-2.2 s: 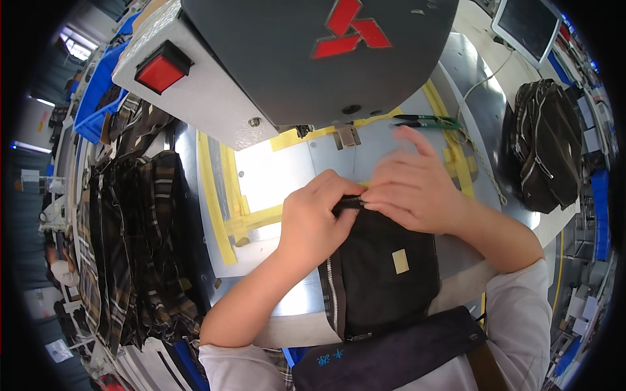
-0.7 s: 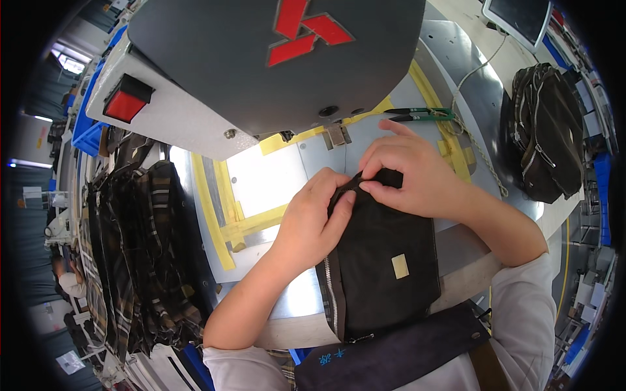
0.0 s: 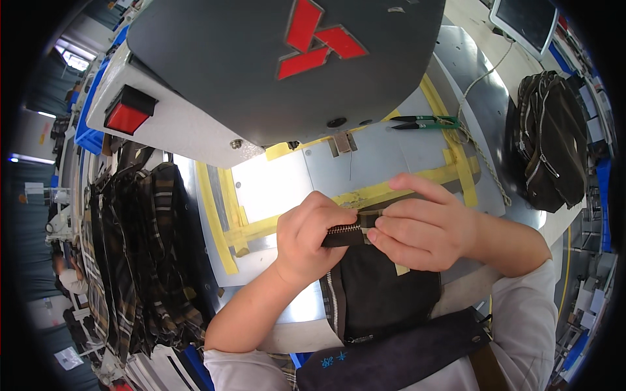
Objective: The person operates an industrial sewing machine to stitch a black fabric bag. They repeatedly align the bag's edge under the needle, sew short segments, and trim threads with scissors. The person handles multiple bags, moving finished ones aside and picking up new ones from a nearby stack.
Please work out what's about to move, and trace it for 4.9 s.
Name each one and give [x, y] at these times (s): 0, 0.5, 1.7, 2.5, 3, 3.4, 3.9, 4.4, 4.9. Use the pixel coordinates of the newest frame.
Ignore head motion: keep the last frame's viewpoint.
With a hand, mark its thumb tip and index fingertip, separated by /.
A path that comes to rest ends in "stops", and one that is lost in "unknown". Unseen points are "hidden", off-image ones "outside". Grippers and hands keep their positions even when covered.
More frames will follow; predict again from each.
black zippered bag panel with plaid lining: [379, 279] [378, 280] [376, 265] [375, 264] [374, 243] [374, 228] [378, 228] stops
left hand: [354, 221]/[351, 215] [356, 222]/[353, 218] [362, 212]/[345, 214] [353, 201]/[348, 202] [329, 158]/[322, 157] [326, 142]/[318, 142] [319, 161]/[333, 147] [320, 171]/[338, 153] [338, 174]/[343, 151]
right hand: [381, 234]/[387, 236] [383, 236]/[384, 240] [365, 201]/[368, 190] [365, 195]/[370, 185] [355, 152]/[365, 147] [354, 139]/[360, 135] [349, 134]/[355, 129] [351, 138]/[358, 132] [349, 128]/[356, 121]

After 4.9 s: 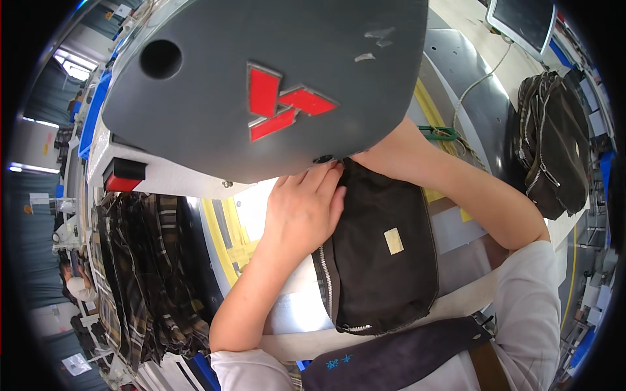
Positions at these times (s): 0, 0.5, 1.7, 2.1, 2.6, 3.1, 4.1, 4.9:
left hand: [335, 191]/[339, 169] [353, 195]/[345, 162] [340, 205]/[335, 173] [343, 204]/[336, 172] [343, 203]/[336, 170] [344, 202]/[335, 167] [343, 210]/[335, 171] [344, 209]/[334, 170]
right hand: [346, 143]/[353, 136] [351, 144]/[353, 137] [366, 175]/[362, 165] [369, 174]/[364, 161] [370, 171]/[364, 159] [369, 165]/[362, 153] [371, 170]/[361, 155] [372, 171]/[361, 156]

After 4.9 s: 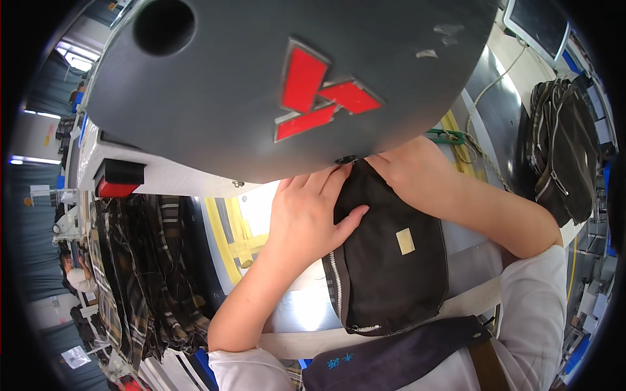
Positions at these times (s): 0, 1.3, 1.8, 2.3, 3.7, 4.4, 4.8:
black zippered bag panel with plaid lining: [389, 249] [402, 241] [394, 289] [398, 283] [398, 292] [400, 299] [391, 269]
green thread snips: [442, 137] [442, 137] [442, 137] [394, 191] [433, 158] stops
left hand: [355, 207]/[346, 167] [375, 201]/[365, 159] [363, 251]/[360, 240] [364, 252]/[362, 239] [353, 241]/[354, 236] [350, 262]/[360, 255] [318, 226]/[315, 218]
right hand: [384, 170]/[373, 153] [396, 161]/[385, 148] [410, 210]/[399, 200] [396, 198]/[404, 180] [389, 248]/[388, 241] [399, 271]/[401, 276] [399, 240]/[390, 207]

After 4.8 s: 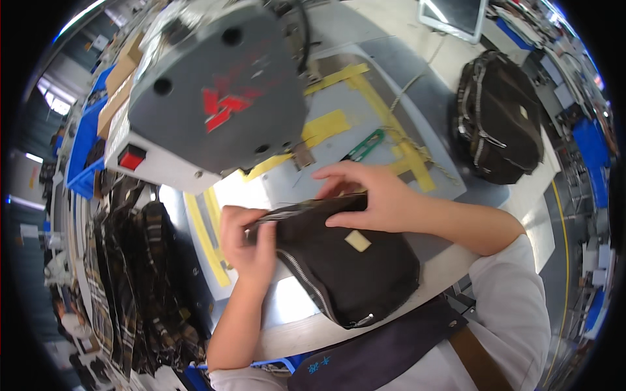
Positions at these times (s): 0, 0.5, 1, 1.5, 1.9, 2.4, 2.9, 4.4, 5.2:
black zippered bag panel with plaid lining: [347, 256] [504, 87] [500, 109] stops
black zippered bag panel with plaid lining: [117, 288] [117, 288] [117, 288] [104, 283] [69, 269] [313, 232] [375, 261] [342, 264] [339, 270]
green thread snips: [363, 148] [363, 148] [359, 151] [396, 122] [395, 132] [402, 134] [409, 135] stops
left hand: [272, 224]/[266, 214] [288, 222]/[287, 211] [310, 227]/[307, 217] [111, 299]/[102, 295] [86, 329]/[83, 329] [259, 314]/[252, 304] [331, 239]/[313, 214] [304, 201]/[294, 194] [313, 210]/[306, 201]
right hand: [338, 221]/[325, 195] [531, 89]/[529, 85] [410, 148]/[395, 134] [414, 133]/[403, 120] [408, 152]/[393, 136] [336, 211]/[321, 181] [343, 214]/[349, 204] [325, 189]/[330, 182] [328, 197]/[326, 192]

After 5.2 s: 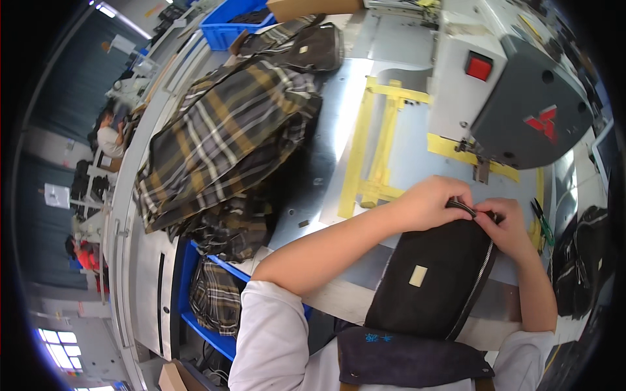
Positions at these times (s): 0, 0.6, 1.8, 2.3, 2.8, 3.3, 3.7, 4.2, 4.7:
black zippered bag panel with plaid lining: [432, 276] [445, 270] stops
left hand: [465, 217]/[465, 206] [463, 216]/[468, 214] [453, 207]/[460, 200] [458, 211]/[457, 204] [455, 207]/[457, 200] [458, 207]/[458, 197] [458, 217]/[459, 210] [454, 211]/[452, 205] [454, 216]/[462, 211]
right hand: [476, 216]/[476, 211] [470, 206]/[472, 208] [472, 217]/[471, 208] [474, 201]/[473, 205] [474, 209]/[474, 207] [474, 210]/[476, 205] [475, 207]/[474, 205] [471, 216]/[467, 210] [469, 212]/[469, 212]

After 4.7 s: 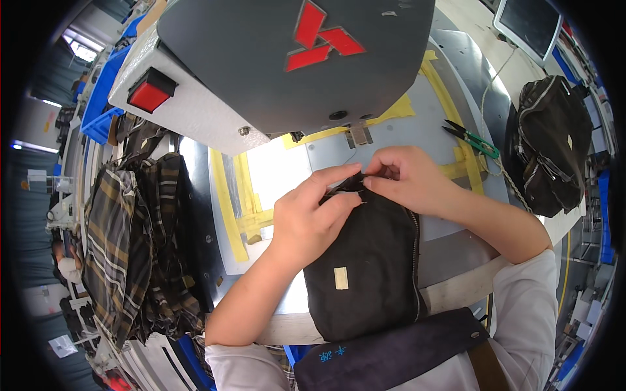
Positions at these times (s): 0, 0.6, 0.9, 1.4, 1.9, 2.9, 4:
black zippered bag panel with plaid lining: [364, 262] [361, 262] [362, 261] [357, 259] [360, 261] [360, 261] [373, 241]
left hand: [349, 200]/[350, 194] [351, 192]/[346, 187] [349, 190]/[345, 187] [339, 180]/[336, 176] [345, 187]/[340, 183] [347, 186]/[343, 180] [345, 155]/[339, 153]
right hand: [366, 185]/[368, 183] [361, 188]/[366, 182] [365, 184]/[371, 183] [362, 188]/[368, 183] [361, 189]/[361, 181] [367, 190]/[369, 181] [372, 145]/[377, 136]

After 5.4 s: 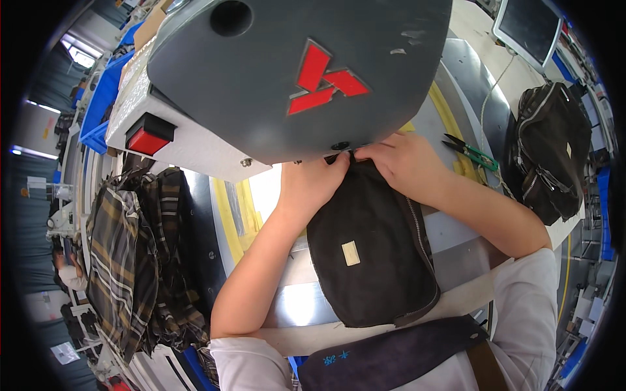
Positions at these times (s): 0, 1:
left hand: [342, 155]/[337, 142] [332, 166]/[324, 151]

